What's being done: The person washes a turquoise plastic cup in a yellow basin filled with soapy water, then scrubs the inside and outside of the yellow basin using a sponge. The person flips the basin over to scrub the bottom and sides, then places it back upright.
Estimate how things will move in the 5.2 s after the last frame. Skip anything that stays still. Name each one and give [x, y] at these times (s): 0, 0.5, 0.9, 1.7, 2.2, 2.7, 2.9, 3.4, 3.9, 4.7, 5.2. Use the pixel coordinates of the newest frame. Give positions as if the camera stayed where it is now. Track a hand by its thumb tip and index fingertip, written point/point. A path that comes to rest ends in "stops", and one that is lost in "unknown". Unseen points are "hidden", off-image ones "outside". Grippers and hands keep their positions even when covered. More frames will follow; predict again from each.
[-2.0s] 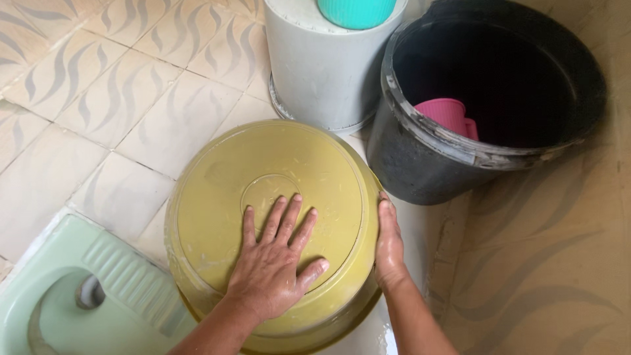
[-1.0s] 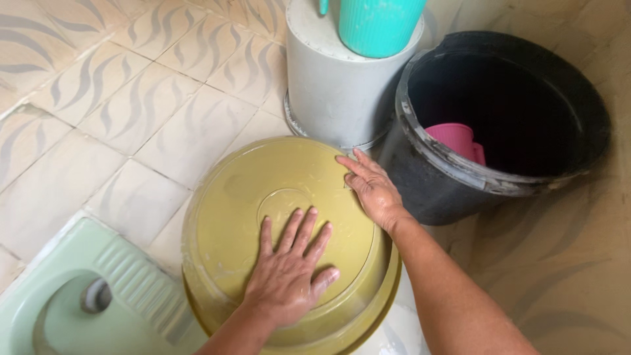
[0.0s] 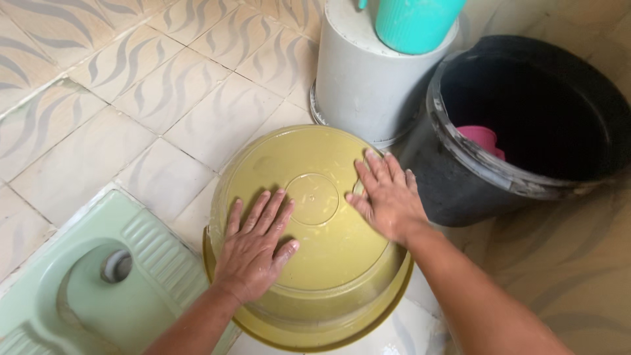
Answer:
yellow plastic basin: [309, 235] [295, 248] [294, 238] [301, 240] [299, 238] [307, 226] [304, 234] [311, 225] [310, 230] [295, 249] [293, 227]
orange and green scrub sponge: [367, 183] [341, 271] [273, 182] [315, 185] [313, 247] [316, 143] [378, 181] [281, 173] [385, 166] [370, 248] [312, 160]
left hand: [298, 242]/[292, 199] [279, 224]/[259, 188] [271, 222]/[244, 187] [271, 221]/[244, 192] [264, 220]/[240, 190] [273, 221]/[251, 191] [272, 221]/[249, 191] [273, 217]/[242, 187] [278, 221]/[248, 187] [350, 207]/[339, 169] [340, 260]/[333, 214]
right hand: [348, 196]/[359, 162] [296, 299]/[294, 246] [243, 238]/[221, 200] [267, 230]/[274, 186] [277, 292]/[274, 245] [294, 158]/[307, 127] [340, 209]/[355, 169] [251, 224]/[238, 192] [371, 164]/[388, 162] [367, 276]/[377, 249] [317, 165]/[311, 160]

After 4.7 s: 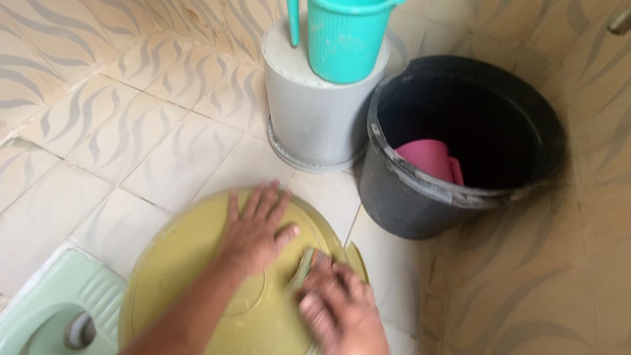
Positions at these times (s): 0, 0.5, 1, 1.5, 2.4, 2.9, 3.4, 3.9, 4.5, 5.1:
yellow plastic basin: [242, 281] [232, 260] [226, 286] [227, 280] [228, 281] [226, 285] [225, 286] [222, 282] [229, 301] [210, 276]
orange and green scrub sponge: [314, 270] [258, 187] [328, 281] [284, 203] [349, 252] [309, 264] [341, 338] [288, 200] outside [259, 212]
left hand: [294, 230]/[283, 193] [285, 287]/[272, 241] [283, 279]/[266, 237] [281, 276]/[264, 234] [284, 272]/[267, 229] [284, 273]/[267, 230] [284, 267]/[266, 225] [279, 262]/[265, 225] [274, 257]/[267, 222] [246, 244]/[231, 208]
right hand: [311, 300]/[321, 270] [261, 191]/[259, 186] [326, 290]/[331, 266] [283, 201]/[282, 186] [352, 258]/[341, 260] [304, 279]/[325, 250] [337, 319]/[337, 298] [288, 192]/[287, 185] outside [256, 221]/[258, 191]

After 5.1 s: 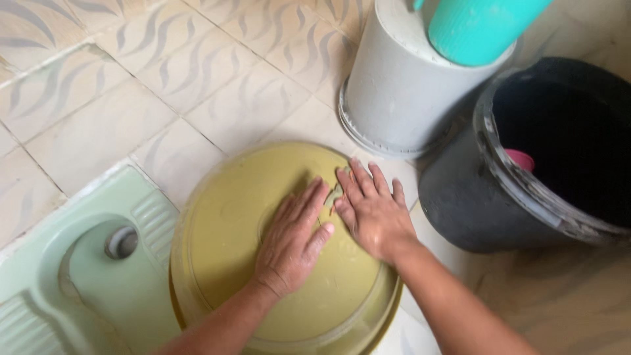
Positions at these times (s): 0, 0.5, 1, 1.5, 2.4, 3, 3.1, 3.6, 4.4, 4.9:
yellow plastic basin: [286, 250] [269, 276] [259, 262] [261, 264] [268, 251] [303, 253] [303, 243] [300, 250] [280, 198] [289, 203]
orange and green scrub sponge: [341, 193] [370, 284] [348, 195] [288, 171] [262, 167] [400, 292] [385, 265] [362, 184] [380, 223] [364, 152]
left hand: [331, 227]/[321, 182] [322, 228]/[309, 185] [248, 256]/[220, 202] [249, 268]/[208, 214] [256, 266]/[207, 208] [333, 175]/[314, 134] [342, 166]/[323, 130] [315, 307]/[314, 280] [272, 229]/[243, 188] [263, 237]/[252, 201]
right hand: [337, 203]/[342, 170] [304, 313]/[311, 264] [299, 183]/[332, 154] [245, 189]/[245, 157] [221, 178]/[237, 167] [389, 293]/[413, 273] [370, 271]/[396, 244] [348, 183]/[359, 176] [317, 216]/[323, 185] [343, 158]/[357, 149]

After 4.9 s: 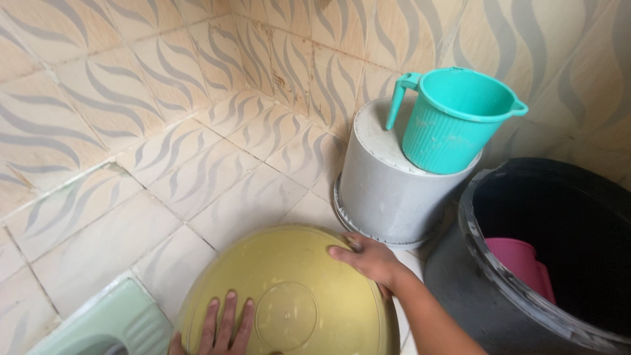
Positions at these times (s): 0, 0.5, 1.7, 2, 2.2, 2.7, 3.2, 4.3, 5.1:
yellow plastic basin: [286, 298] [275, 324] [277, 334] [290, 321] [290, 316] [285, 266] [240, 306] outside outside
orange and green scrub sponge: [352, 243] [368, 270] [376, 319] [402, 306] [414, 304] [475, 294] [342, 243] [366, 208] [455, 273]
left hand: [262, 337]/[251, 301] outside/[252, 304] [266, 339]/[215, 298] [194, 284]/[200, 286] [195, 283]/[198, 281] outside/[97, 292] [244, 334]/[189, 289] [356, 349]/[260, 232] outside/[313, 285]
right hand: [333, 253]/[346, 238] [337, 278]/[364, 241] [371, 323]/[399, 301] [405, 287]/[391, 297] [396, 287]/[379, 290] [481, 259]/[454, 244] [313, 266]/[357, 210] [365, 229]/[379, 197] [434, 285]/[422, 255]

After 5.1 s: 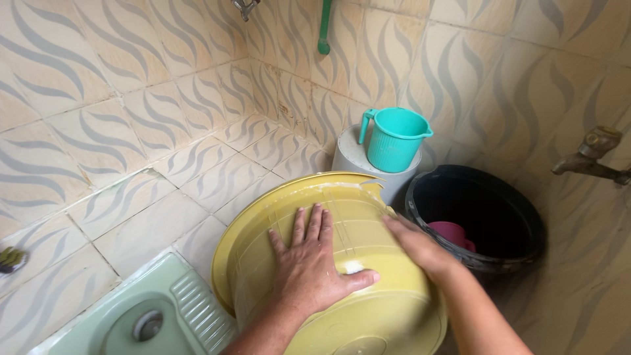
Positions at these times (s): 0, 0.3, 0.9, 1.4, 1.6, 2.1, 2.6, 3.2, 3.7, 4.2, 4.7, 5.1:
yellow plastic basin: [330, 268] [335, 273] [320, 256] [320, 256] [319, 266] [321, 263] [318, 263] [321, 261] [301, 226] [331, 238] [309, 254] [313, 264]
orange and green scrub sponge: [390, 215] [358, 211] [353, 216] [349, 219] [347, 221] hidden hidden [393, 211] [359, 221] [395, 174] [358, 235] [376, 213]
left hand: [377, 283]/[323, 211] [375, 287]/[319, 218] [259, 240]/[235, 226] [322, 237]/[302, 187] [328, 269]/[306, 209] [327, 260]/[297, 203] [307, 243]/[283, 198] [230, 277]/[246, 277] [350, 198]/[341, 170] [266, 170]/[264, 177] [274, 199]/[252, 179] [349, 252]/[313, 212]
right hand: [377, 215]/[378, 212] [330, 229]/[343, 204] [422, 246]/[405, 257] [362, 214]/[374, 191] [292, 225]/[298, 204] [392, 224]/[406, 215] [390, 220]/[397, 210] [358, 233]/[395, 212] [333, 236]/[362, 212] [370, 202]/[378, 175] [293, 237]/[301, 207] [368, 221]/[382, 207]

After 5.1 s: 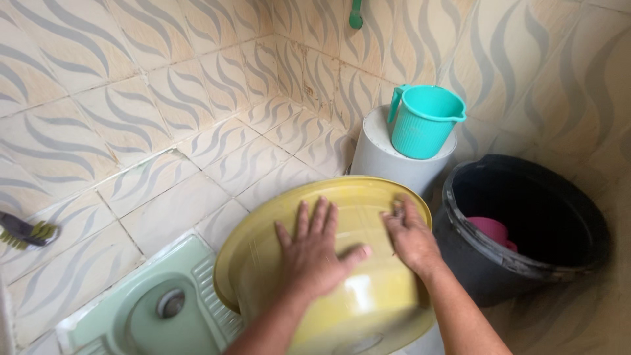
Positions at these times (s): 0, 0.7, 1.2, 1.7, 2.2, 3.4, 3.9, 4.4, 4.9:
yellow plastic basin: [325, 266] [336, 262] [350, 245] [347, 251] [354, 252] [345, 261] [314, 285] [376, 304] [372, 293]
orange and green scrub sponge: [397, 211] [411, 201] [377, 178] [375, 191] [425, 213] [398, 201] [375, 248] [383, 234] [371, 208]
left hand: [366, 255]/[327, 208] [374, 288]/[329, 223] [384, 310]/[364, 231] [369, 200]/[354, 168] [381, 218]/[362, 174] [376, 278]/[364, 229] [362, 202]/[353, 204] [288, 233]/[277, 230] [399, 259]/[350, 214]
right hand: [388, 220]/[404, 205] [399, 199]/[397, 191] [376, 183]/[374, 173] [363, 223]/[366, 194] [419, 227]/[420, 208] [395, 209]/[398, 194] [348, 280]/[365, 241] [378, 260]/[375, 216] [375, 225]/[373, 200]

